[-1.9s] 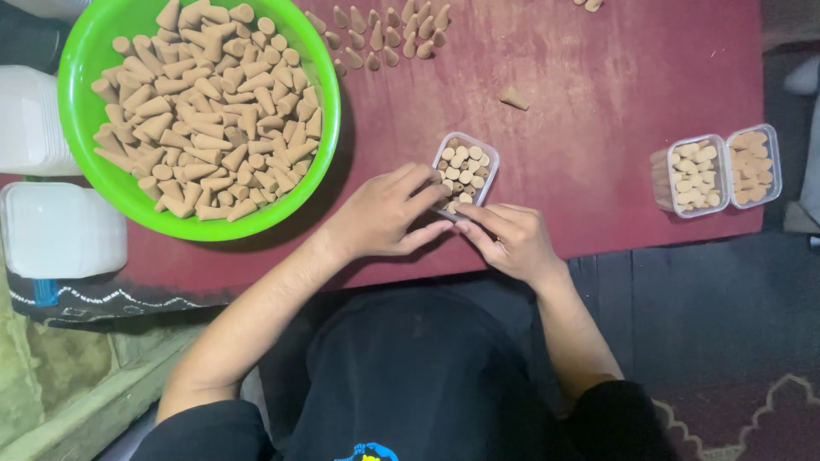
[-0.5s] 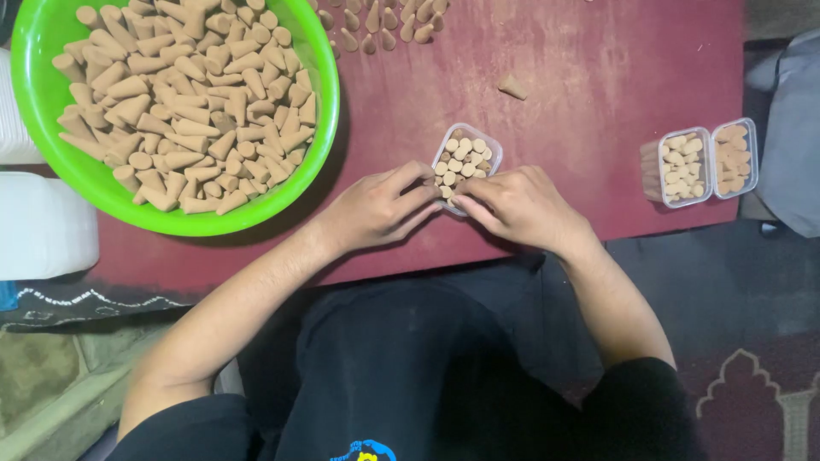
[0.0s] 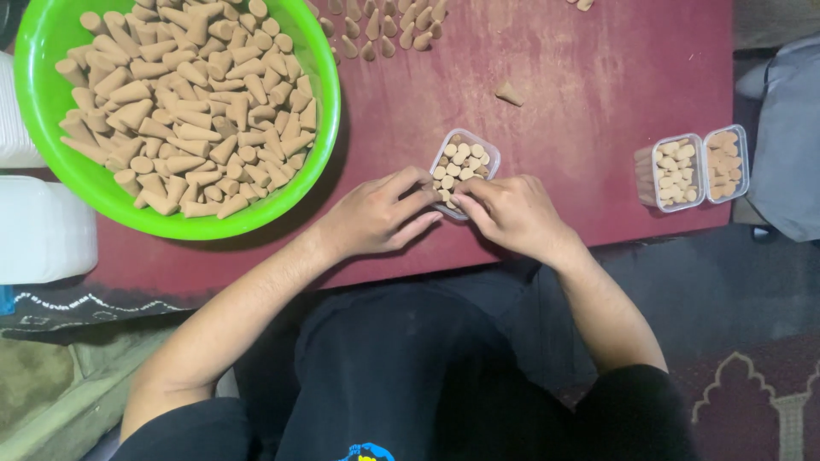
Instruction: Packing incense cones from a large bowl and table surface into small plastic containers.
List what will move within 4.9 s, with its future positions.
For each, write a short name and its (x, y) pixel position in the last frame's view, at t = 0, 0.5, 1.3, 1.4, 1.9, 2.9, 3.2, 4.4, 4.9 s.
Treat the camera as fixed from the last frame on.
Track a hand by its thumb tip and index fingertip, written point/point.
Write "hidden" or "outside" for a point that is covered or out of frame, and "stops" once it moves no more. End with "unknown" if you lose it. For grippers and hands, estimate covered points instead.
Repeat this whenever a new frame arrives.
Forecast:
tan incense cone: hidden hidden hidden hidden (506, 220) (494, 225) (474, 218) (434, 203) (423, 195)
tan incense cone: hidden hidden hidden hidden hidden (543, 243) (526, 251) (470, 215) hidden
left hand: (439, 215)/(438, 199) (439, 208)/(437, 195) (447, 188)/(448, 194) (445, 189)/(446, 193) (435, 186)/(427, 193) (429, 198)/(434, 188) (429, 207)/(434, 195) (422, 195)/(426, 187) (418, 193)/(417, 166)
right hand: (461, 199)/(457, 196) (462, 207)/(458, 197) (462, 221)/(484, 220) (469, 219)/(475, 211) (514, 226)/(517, 209) (503, 232)/(505, 218) (483, 224)/(485, 211) (436, 203)/(428, 192) (435, 200)/(430, 194)

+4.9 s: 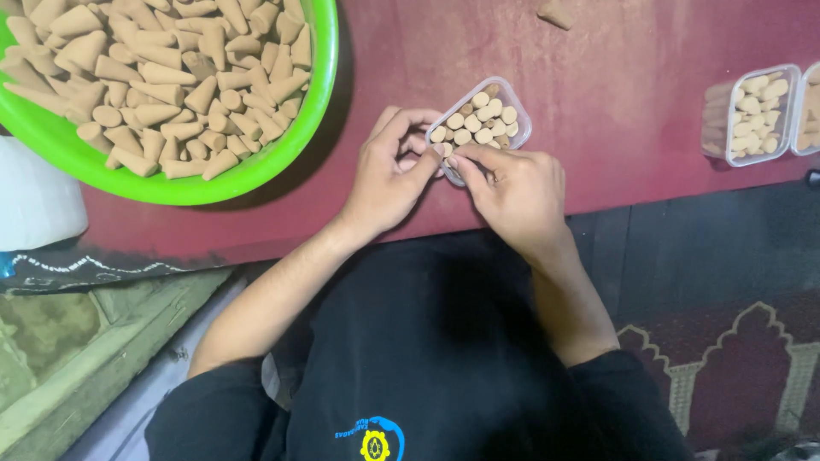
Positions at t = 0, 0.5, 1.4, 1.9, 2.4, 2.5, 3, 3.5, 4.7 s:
tan incense cone: (446, 151) (448, 151) (458, 157) (459, 156) (462, 154) (462, 155) hidden hidden hidden
tan incense cone: hidden hidden hidden hidden hidden hidden (514, 156) (472, 146) (474, 163)
left hand: (440, 149)/(439, 115) (445, 149)/(440, 120) (456, 162)/(454, 120) (456, 158)/(453, 118) (457, 156)/(452, 119) (458, 161)/(452, 117) (453, 164)/(451, 115) (452, 164)/(452, 114) (443, 165)/(443, 119)
right hand: (459, 157)/(453, 150) (460, 162)/(456, 155) (465, 152)/(461, 155) (466, 150)/(460, 154) (468, 147)/(462, 152) (469, 151)/(466, 152) (508, 157)/(496, 149) (473, 151)/(470, 145) (472, 163)/(475, 156)

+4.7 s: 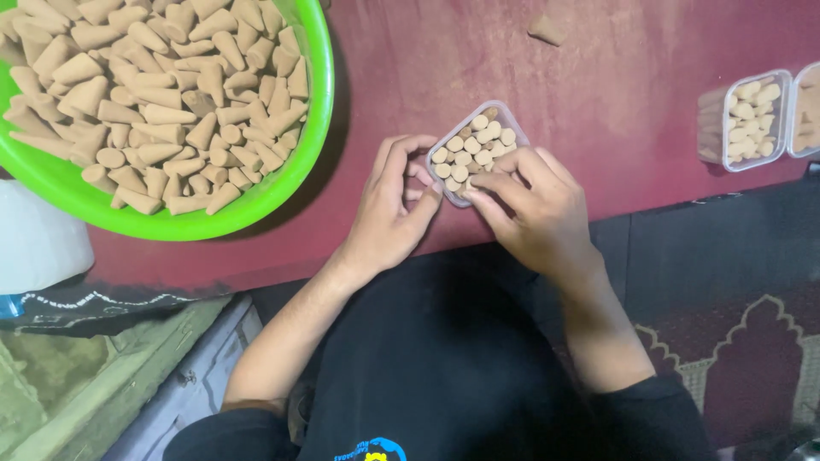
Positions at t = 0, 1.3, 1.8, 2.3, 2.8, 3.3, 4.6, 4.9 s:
small clear plastic container of cones: (477, 152) (486, 188) (492, 187) (501, 183) (501, 184) (499, 183) (510, 185) (508, 187)
tan incense cone: (469, 186) (496, 213) (510, 219) (523, 210) (532, 209) (509, 208) hidden hidden
left hand: (439, 189)/(436, 143) (475, 208)/(454, 221) (502, 207)/(459, 219) (516, 225)/(466, 215) (509, 221)/(461, 157) (492, 218)/(463, 147) (512, 200)/(509, 197) (512, 204)/(510, 197)
right hand: (468, 186)/(470, 178) (502, 225)/(523, 219) (507, 223)/(522, 220) (527, 217)/(526, 217) (536, 211)/(538, 210) (519, 207)/(509, 207) (518, 235)/(521, 212) (519, 232)/(520, 216)

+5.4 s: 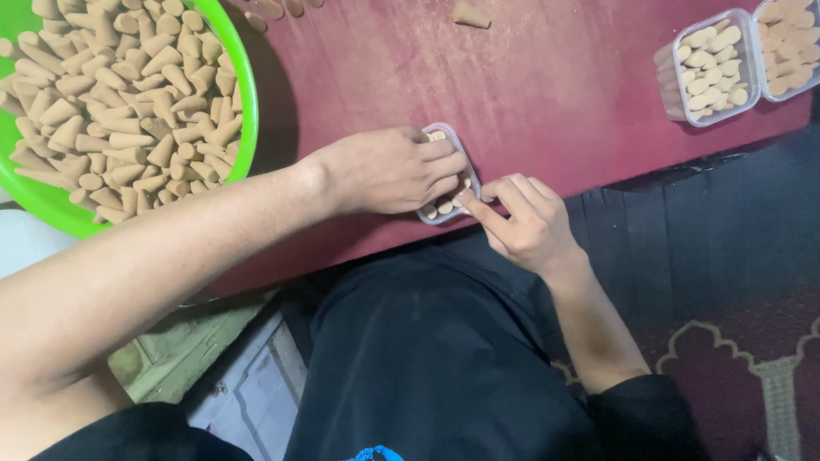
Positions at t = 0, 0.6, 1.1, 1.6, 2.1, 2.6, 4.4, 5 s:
small clear plastic container of cones: (443, 174) (434, 173) (433, 172) (435, 177) (433, 175) (431, 175) (421, 176) (422, 176)
left hand: (434, 185)/(444, 177) (422, 199)/(432, 175) (434, 180)/(436, 169) (432, 196)/(432, 176) (440, 198)/(432, 177) (436, 196)/(435, 178) (414, 207)/(422, 181) (416, 205)/(424, 179)
right hand: (475, 206)/(463, 196) (484, 187)/(463, 181) (482, 186)/(459, 178) (484, 183)/(462, 176) (480, 185)/(464, 170) (475, 191)/(453, 186) unknown

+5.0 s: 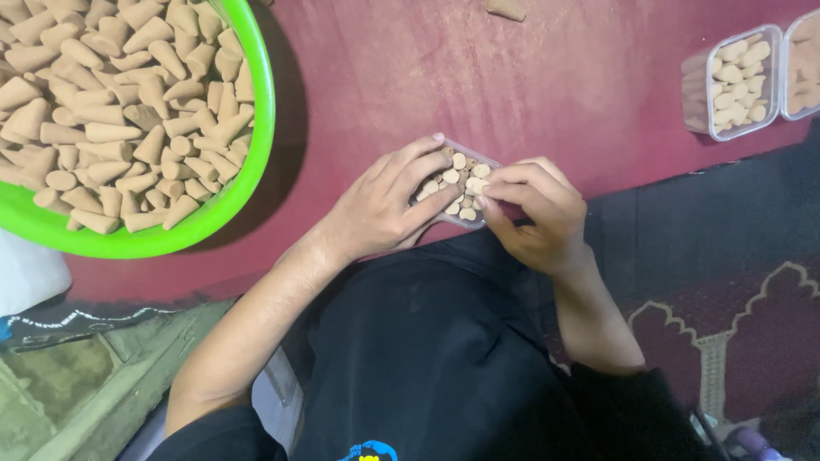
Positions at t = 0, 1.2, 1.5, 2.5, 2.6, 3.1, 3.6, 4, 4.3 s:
tan incense cone: (479, 187) (470, 188) (474, 187) (490, 183) (483, 182) (465, 174) (462, 176) (461, 175) (480, 177)
left hand: (453, 217)/(458, 187) (458, 212)/(460, 184) (457, 209)/(460, 184) (445, 203)/(465, 199) (443, 204)/(465, 198) (436, 206)/(465, 198) (442, 212)/(461, 201) (465, 235)/(459, 173) (467, 230)/(457, 158)
right hand: (479, 196)/(482, 192) (480, 209)/(477, 210) (475, 213)/(473, 205) (488, 190)/(494, 187) (485, 184)/(488, 186) (475, 185)/(464, 185) (476, 192)/(461, 179) (468, 188)/(463, 179) (490, 184)/(485, 178)

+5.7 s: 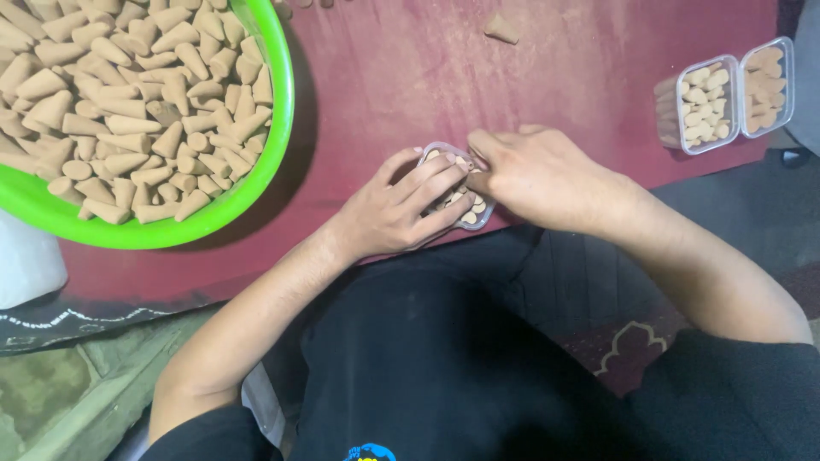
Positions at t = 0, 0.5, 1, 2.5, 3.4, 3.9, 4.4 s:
small clear plastic container of cones: (456, 187) (467, 186) (473, 188) (470, 199) (473, 189) stops
left hand: (457, 219)/(471, 199) (458, 216)/(475, 204) (464, 214)/(479, 205) (457, 236)/(470, 221) (459, 229)/(477, 212) stops
right hand: (488, 175)/(485, 182) (492, 180)/(484, 181) (496, 194)/(496, 186) (494, 226)/(483, 218) (501, 210)/(504, 197) (499, 221)/(496, 213) (495, 221)/(492, 213)

